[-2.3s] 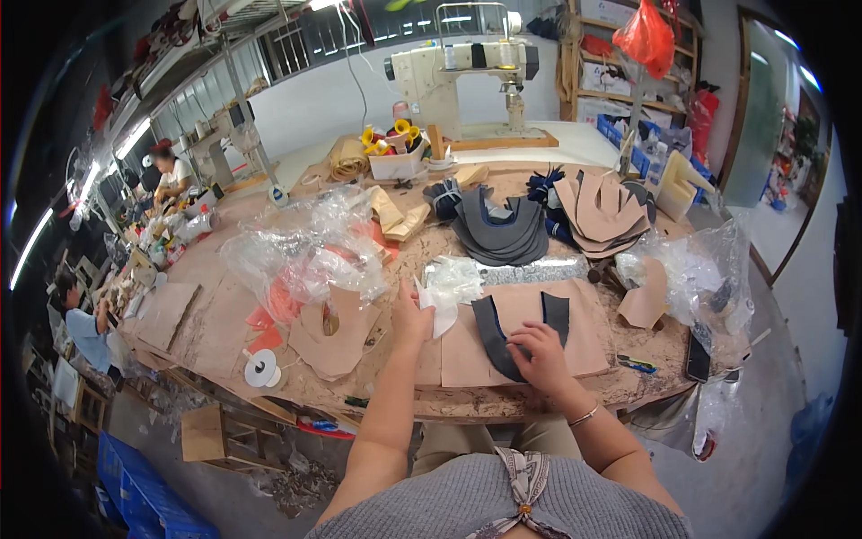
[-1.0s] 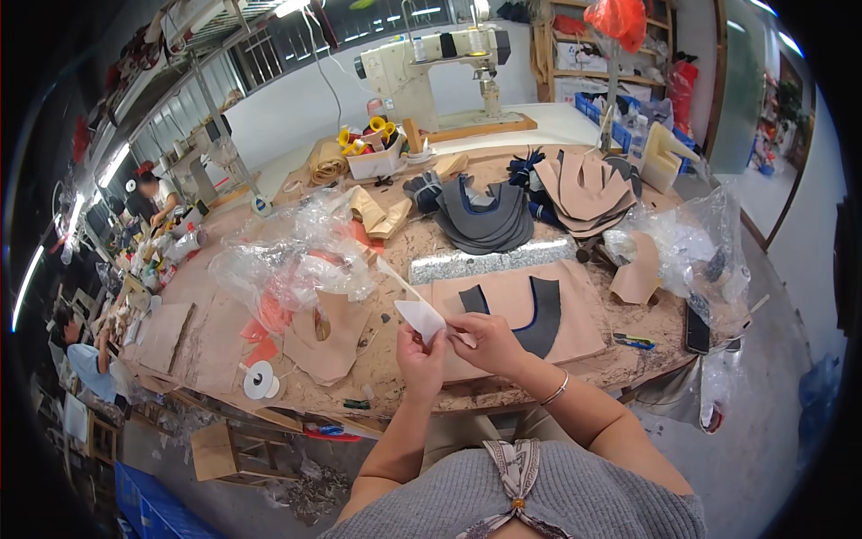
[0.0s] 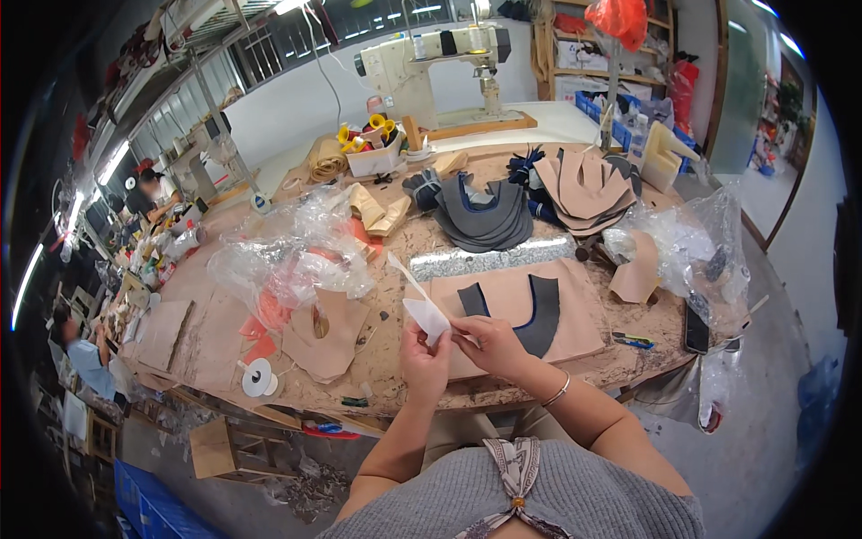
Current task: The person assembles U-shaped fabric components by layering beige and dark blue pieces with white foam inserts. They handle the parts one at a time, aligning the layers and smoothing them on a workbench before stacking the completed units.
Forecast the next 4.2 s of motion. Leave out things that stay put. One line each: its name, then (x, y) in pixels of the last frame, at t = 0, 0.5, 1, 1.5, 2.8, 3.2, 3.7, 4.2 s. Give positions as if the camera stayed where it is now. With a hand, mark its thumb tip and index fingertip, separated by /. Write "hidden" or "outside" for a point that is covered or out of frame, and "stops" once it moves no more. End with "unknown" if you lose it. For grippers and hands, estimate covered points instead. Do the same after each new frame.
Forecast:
white translucent backing sheet: (424, 311) (458, 302) (454, 251) (428, 269) stops
white half-moon insert: hidden (487, 299) (528, 217) (546, 281) (514, 351) (495, 344) (524, 342) (507, 351)
left hand: (447, 333)/(428, 318) (453, 334)/(439, 317) (424, 292)/(414, 274) (488, 294)/(473, 260) (504, 352)/(492, 323) (532, 379)/(519, 334) (544, 391)/(528, 342) (532, 381)/(514, 343)
right hand: (459, 336)/(451, 323) (497, 289)/(490, 277) (575, 206)/(572, 199) (568, 278)/(557, 274) (528, 341)/(531, 323) (529, 337)/(536, 327) (543, 342)/(545, 332) (644, 267)/(655, 258)

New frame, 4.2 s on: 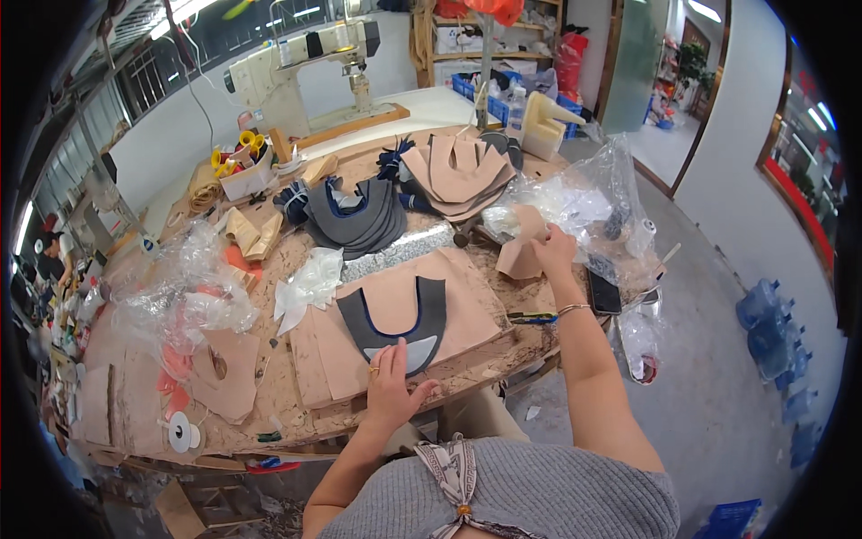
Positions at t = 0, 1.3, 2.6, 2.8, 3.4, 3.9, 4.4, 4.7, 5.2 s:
beige U-shaped fabric piece: (523, 249) (404, 339) (387, 348) (388, 346) (388, 346) (390, 345) (394, 338) (394, 343) (388, 311)
left hand: (433, 381)/(405, 346) (345, 309)/(345, 301) (382, 346)/(364, 335) (383, 346)/(366, 334) (356, 304)/(344, 278) (357, 309)/(341, 281) (416, 340)/(381, 305) (397, 310)/(360, 287) (434, 345)/(399, 311)
right hand: (534, 239)/(545, 228) (465, 308)/(474, 290) (426, 337)/(425, 328) (425, 338)/(424, 328) (422, 341)/(422, 332) (422, 342)/(422, 334) (425, 343)/(422, 335) (421, 342)/(419, 334) (427, 330)/(424, 316)

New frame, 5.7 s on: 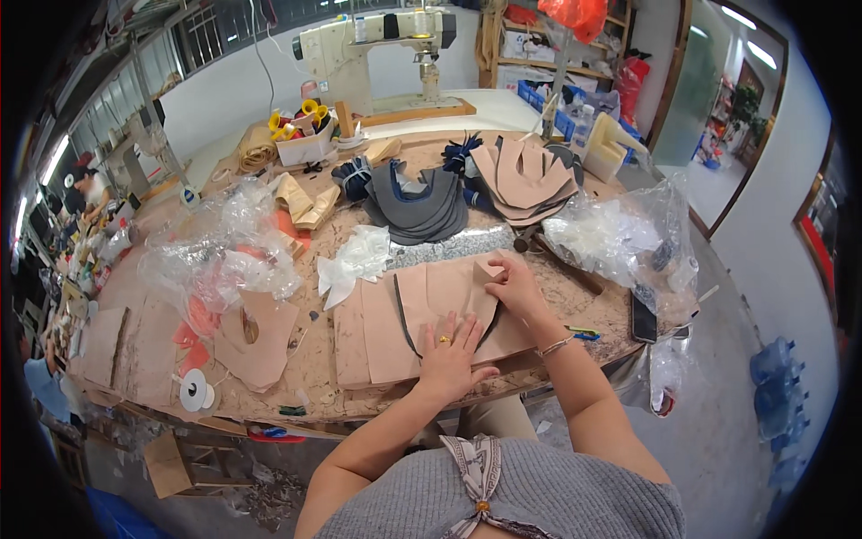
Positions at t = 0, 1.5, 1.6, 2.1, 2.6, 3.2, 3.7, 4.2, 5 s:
grey and blue U-shaped fabric piece: (405, 330) (405, 330) (405, 330) (405, 330) (405, 330) (414, 336) (479, 322) (507, 300) hidden
beige U-shaped fabric piece: (448, 310) (443, 323) (445, 320) (425, 315) (435, 308) (412, 309) (420, 286) (460, 283) (522, 197)
left hand: (496, 372)/(475, 323) (490, 384)/(462, 337) (483, 383)/(454, 335) (450, 365)/(415, 318) (434, 325)/(416, 289) (429, 348)/(420, 320) (398, 319)/(388, 293) (419, 275)/(425, 264) (499, 215)/(487, 211)
right hand: (488, 288)/(490, 265) (468, 347)/(466, 319) (467, 351)/(467, 322) (441, 362)/(434, 333) (442, 356)/(434, 331) (466, 287)/(471, 271) (447, 319)/(438, 314) (483, 302)/(480, 298) (554, 183)/(572, 182)

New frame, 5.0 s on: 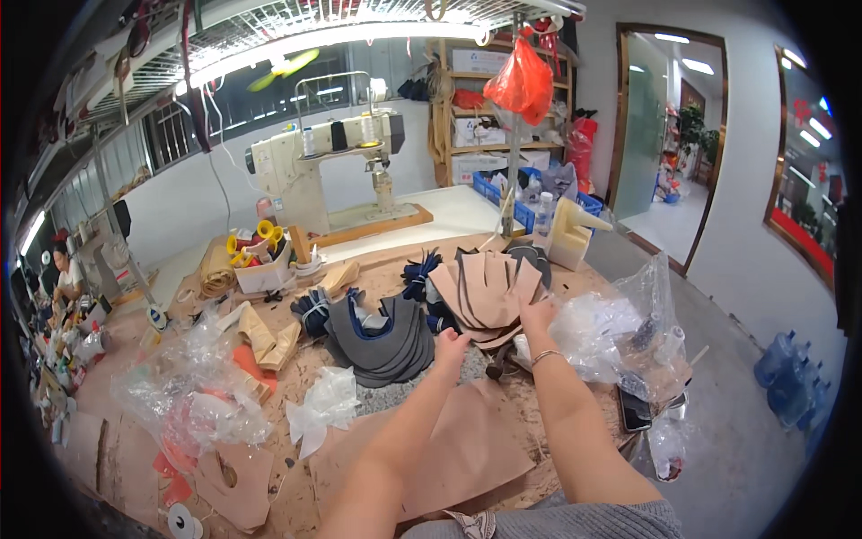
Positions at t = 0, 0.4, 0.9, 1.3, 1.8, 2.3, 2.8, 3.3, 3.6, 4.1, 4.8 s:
stack of beige and blue U-shaped pieces: (490, 317) (485, 302) (469, 286) (445, 359) (438, 399) (438, 418) (440, 426) (434, 440) (408, 429) (398, 443) (373, 460)
left hand: (468, 336)/(456, 331) (469, 315)/(471, 320) (442, 300)/(448, 292) (423, 379)/(414, 348) (438, 425)/(436, 379) (442, 416)/(415, 377) (462, 447)/(420, 382) (461, 452)/(431, 396) (412, 418)/(409, 391) (412, 439)/(399, 420) (372, 433)/(379, 425)
right hand: (521, 290)/(540, 284) (506, 293)/(532, 284) (497, 284)/(499, 269) (471, 344)/(474, 326) (447, 370)/(475, 352) (434, 449)/(448, 388) (445, 445)/(434, 395) (422, 431)/(417, 400) (417, 466)/(421, 395) (425, 481)/(419, 443) (519, 349)/(514, 348)

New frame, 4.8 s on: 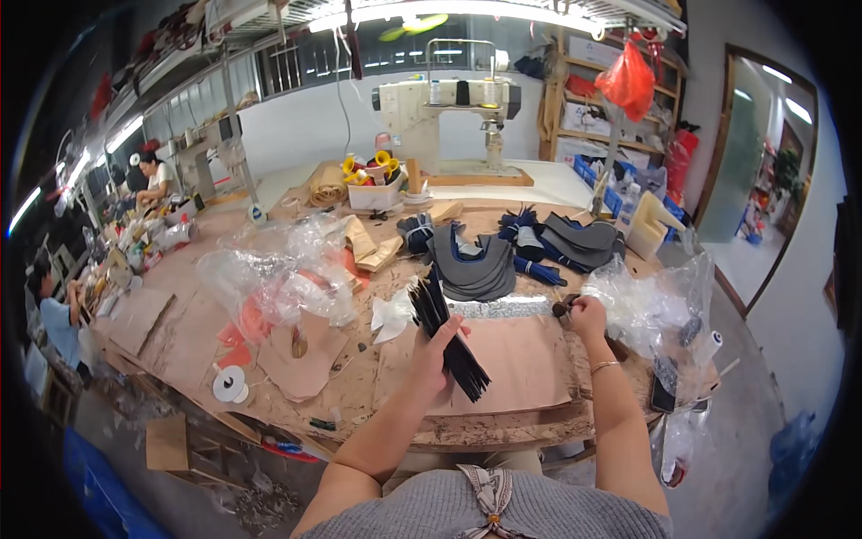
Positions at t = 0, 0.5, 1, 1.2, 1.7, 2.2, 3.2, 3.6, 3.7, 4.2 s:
stack of beige and blue U-shaped pieces: (448, 340) (481, 330) (464, 335) (466, 334) (476, 335) (473, 358) (450, 375) (450, 355) (456, 354) (491, 373)
thin pale rubber band: (570, 309) (518, 305) (554, 269) (574, 246) (549, 281) (512, 328) (508, 310) (442, 352) (504, 315) (497, 343)
left hand: (454, 318)/(458, 318) (492, 331)/(488, 309) (483, 336)/(479, 315) (487, 338)/(482, 313) (487, 353)/(490, 328) (450, 340)/(475, 316) (419, 342)/(464, 316) (449, 331)/(467, 329) (440, 328)/(458, 325) (506, 347)/(514, 341)
right hand: (581, 306)/(577, 304) (522, 295)/(520, 290) (563, 259)/(564, 254) (580, 241)/(582, 237) (501, 294)/(496, 289) (535, 304)/(537, 319) (509, 308)/(502, 276) (503, 388)/(465, 345) (546, 322)/(520, 298) (509, 358)/(506, 307)

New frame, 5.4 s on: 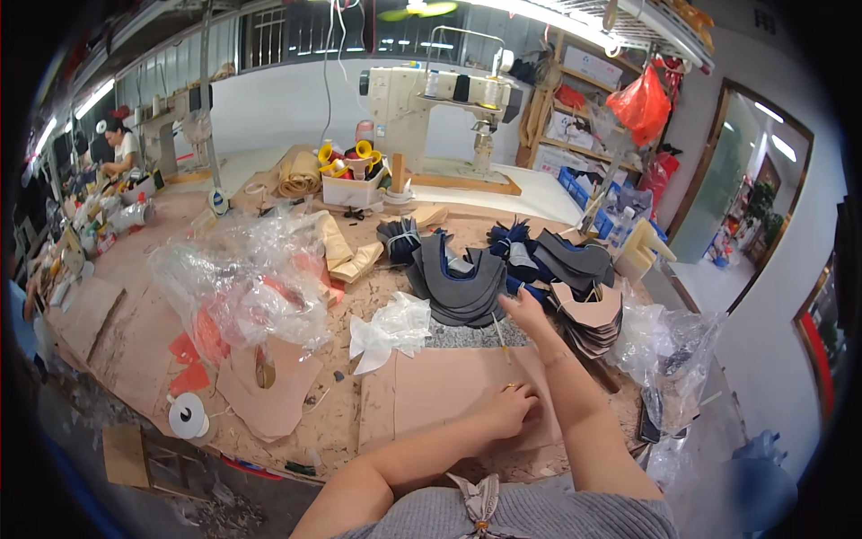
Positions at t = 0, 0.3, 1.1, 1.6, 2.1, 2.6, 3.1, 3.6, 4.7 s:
stack of grey U-shaped pieces: (458, 290) (444, 288) (510, 293) (509, 327) (509, 327) (509, 327) (509, 327) (509, 327) (483, 322)
left hand: (529, 420)/(537, 402) (520, 413)/(533, 398) (496, 384)/(498, 357) (507, 384)/(499, 348) (502, 387)/(498, 356) (504, 386)/(503, 354) (503, 387)/(502, 353) (502, 388)/(501, 354) (452, 318)/(475, 323)
right hand: (497, 301)/(519, 290) (469, 279)/(489, 276) (536, 284)/(536, 275) (611, 330)/(591, 356) (638, 375)/(621, 397) (640, 385)/(625, 408) (640, 392)/(626, 422) (653, 389)/(631, 431) (474, 332)/(486, 302)

